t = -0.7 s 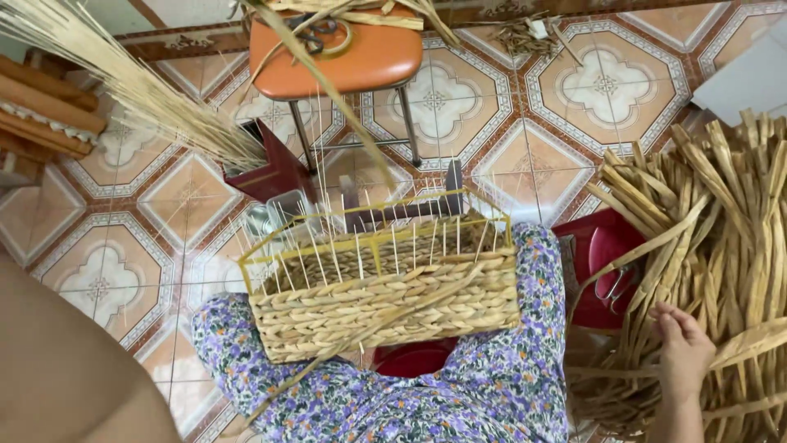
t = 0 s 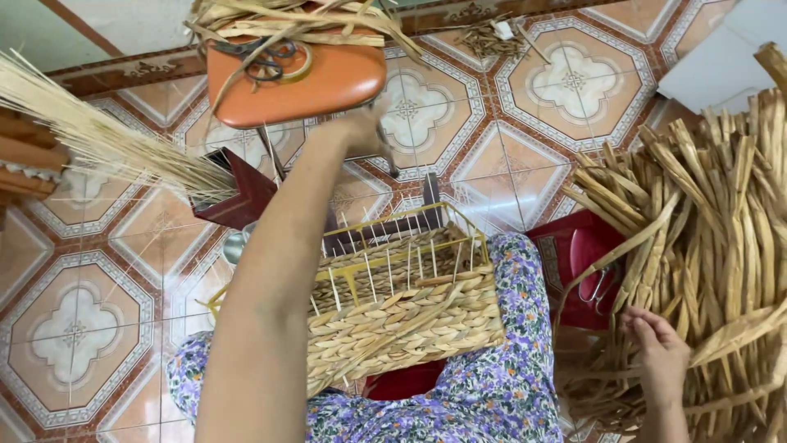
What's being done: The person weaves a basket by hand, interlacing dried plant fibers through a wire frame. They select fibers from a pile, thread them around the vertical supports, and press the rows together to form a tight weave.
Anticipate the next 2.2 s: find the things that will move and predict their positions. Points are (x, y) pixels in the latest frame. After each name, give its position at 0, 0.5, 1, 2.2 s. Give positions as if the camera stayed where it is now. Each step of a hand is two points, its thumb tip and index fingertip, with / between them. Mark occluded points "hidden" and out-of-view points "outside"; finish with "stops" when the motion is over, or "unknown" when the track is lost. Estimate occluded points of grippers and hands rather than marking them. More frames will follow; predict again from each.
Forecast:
long flat dried fiber strand: (735, 335) outside outside hidden
left hand: (389, 144)/(385, 98) (323, 265)/(339, 181) (332, 305)/(346, 263) unknown
right hand: (642, 319)/(637, 308) outside outside (512, 268)/(500, 258)

